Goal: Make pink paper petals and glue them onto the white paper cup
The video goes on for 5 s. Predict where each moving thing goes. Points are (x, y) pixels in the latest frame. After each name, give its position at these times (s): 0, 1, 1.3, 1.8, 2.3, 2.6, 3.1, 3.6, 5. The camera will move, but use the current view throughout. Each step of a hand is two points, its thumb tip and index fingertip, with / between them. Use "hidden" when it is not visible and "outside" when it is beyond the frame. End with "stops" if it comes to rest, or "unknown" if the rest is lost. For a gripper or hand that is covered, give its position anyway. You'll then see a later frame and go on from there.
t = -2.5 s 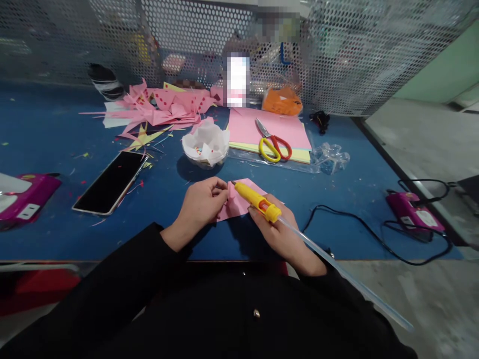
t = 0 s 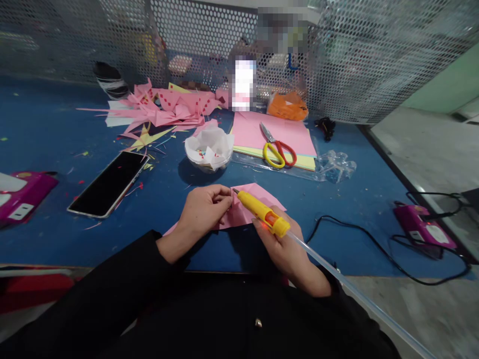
yellow hot glue gun: (263, 213) (294, 199) (309, 192) (352, 151) (344, 156) (349, 162) stops
folded pink paper: (234, 209) (227, 208) (225, 208) (225, 205) (226, 208) stops
left hand: (234, 199)/(237, 199) (229, 199)/(230, 200) (234, 206)/(233, 205) (237, 216)/(239, 198) (235, 214)/(239, 200) (235, 216)/(237, 204) (234, 216)/(237, 204) (233, 216)/(238, 201) (234, 223)/(240, 203)
right hand: (255, 218)/(265, 230) (282, 204)/(284, 229) (296, 197)/(294, 211) (346, 168)/(346, 159) (346, 163)/(349, 152) (271, 208)/(254, 185) (250, 222)/(237, 201) stops

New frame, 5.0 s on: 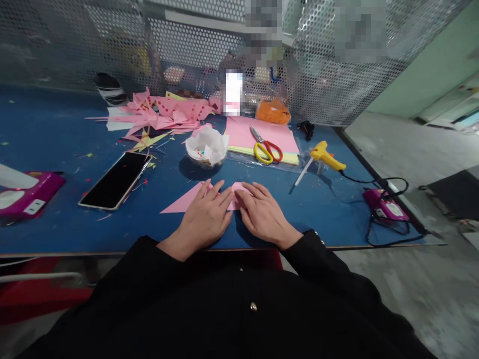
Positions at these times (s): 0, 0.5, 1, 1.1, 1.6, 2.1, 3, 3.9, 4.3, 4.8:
yellow hot glue gun: (324, 156) (324, 156) (324, 156) (324, 156) (324, 156) (324, 156) (337, 137) (251, 201) (235, 210) (230, 214)
folded pink paper: (225, 198) (225, 198) (225, 198) (225, 198) (225, 198) (221, 196) (222, 203) (216, 205) (212, 208) (212, 209)
left hand: (232, 209)/(236, 193) (231, 209)/(235, 192) (231, 209)/(235, 192) (231, 209)/(235, 192) (231, 209)/(236, 193) (229, 209)/(235, 192) (223, 202)/(231, 191) (209, 191)/(208, 193) (206, 194)/(207, 195) (207, 196)/(209, 196)
right hand: (243, 208)/(235, 192) (243, 207)/(236, 194) (240, 210)/(235, 194) (241, 210)/(236, 195) (239, 210)/(234, 193) (305, 171)/(306, 155) (333, 153)/(338, 145) (245, 208)/(243, 206) (232, 217)/(232, 215) (229, 217)/(233, 218)

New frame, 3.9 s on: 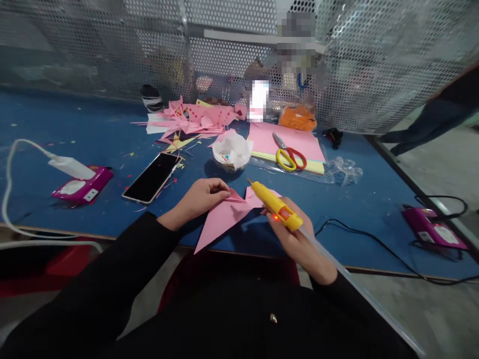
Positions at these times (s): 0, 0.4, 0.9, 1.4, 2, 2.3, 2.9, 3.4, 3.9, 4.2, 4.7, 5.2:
yellow hot glue gun: (275, 206) (259, 214) (255, 218) (254, 217) (254, 216) (254, 217) (253, 217) (257, 216) (334, 174) (350, 159) (353, 165) (353, 165)
left hand: (232, 193)/(230, 195) (229, 196)/(230, 196) (230, 198)/(231, 198) (231, 198)/(231, 198) (233, 197)/(231, 198) (232, 197)/(231, 197) (231, 197)/(231, 197) (231, 197)/(230, 197) (231, 195)/(230, 197) (231, 195)/(232, 197) (225, 201)/(230, 203) (222, 209)/(230, 203)
right hand: (269, 214)/(266, 211) (254, 221)/(254, 219) (251, 220)/(254, 222) (250, 220)/(254, 222) (250, 219)/(256, 223) (250, 219)/(256, 223) (251, 219)/(256, 223) (252, 219)/(258, 224) (324, 179)/(324, 187) (349, 167)/(352, 164) (285, 194)/(282, 172) (246, 216)/(236, 200)

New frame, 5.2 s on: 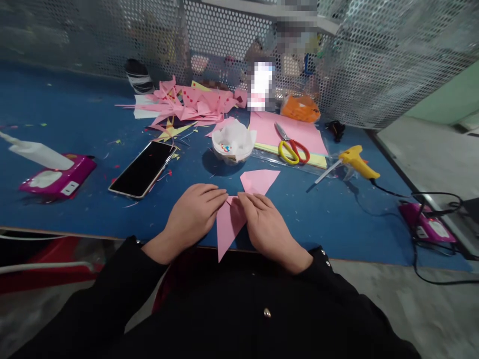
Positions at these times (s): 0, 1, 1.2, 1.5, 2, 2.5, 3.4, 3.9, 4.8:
folded pink paper: (239, 203) (247, 201) (249, 198) (250, 198) (250, 197) (246, 197) (263, 210) stops
left hand: (223, 205)/(231, 198) (247, 230)/(236, 204) (248, 231)/(237, 203) (250, 230)/(237, 203) (247, 227)/(238, 204) (247, 224)/(236, 203) (239, 207)/(238, 193) (260, 228)/(251, 201) (264, 232)/(255, 200)
right hand: (249, 213)/(237, 195) (288, 221)/(278, 195) (279, 217)/(265, 191) (270, 215)/(255, 200) (271, 222)/(254, 207) (261, 170)/(260, 167) (292, 207)/(299, 190) (264, 225)/(271, 199) (270, 223)/(275, 200)

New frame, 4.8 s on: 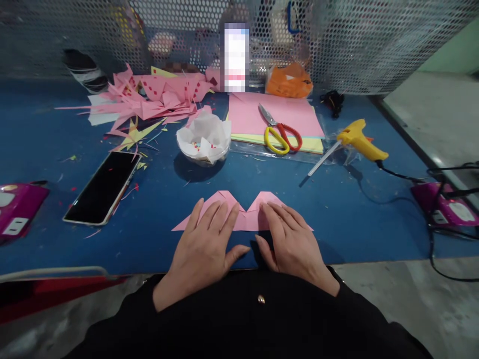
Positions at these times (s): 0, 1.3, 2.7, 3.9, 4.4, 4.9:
left hand: (251, 246)/(238, 208) (251, 243)/(249, 209) (250, 240)/(250, 209) (242, 241)/(244, 210) (244, 247)/(237, 213) (245, 246)/(230, 207)
right hand: (257, 234)/(262, 205) (250, 234)/(253, 203) (250, 234)/(258, 204) (241, 241)/(246, 209) stops

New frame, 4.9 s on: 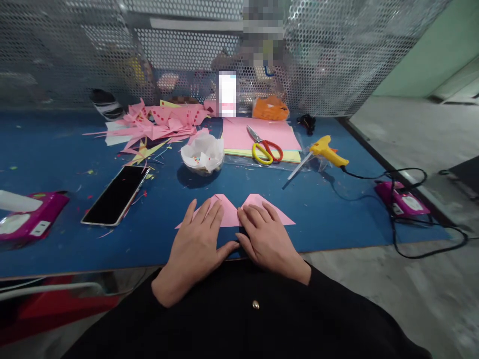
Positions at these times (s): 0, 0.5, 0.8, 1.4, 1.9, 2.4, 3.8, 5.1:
left hand: (238, 240)/(225, 208) (246, 250)/(242, 210) (250, 248)/(244, 209) (250, 247)/(244, 209) (251, 246)/(245, 208) (240, 251)/(228, 210) (235, 220)/(235, 224) (249, 220)/(246, 222)
right hand: (236, 234)/(237, 211) (247, 225)/(243, 204) (249, 221)/(251, 197) (239, 224)/(248, 196) (238, 240)/(249, 204) (249, 244)/(255, 210) (243, 218)/(241, 222) (261, 216)/(260, 220)

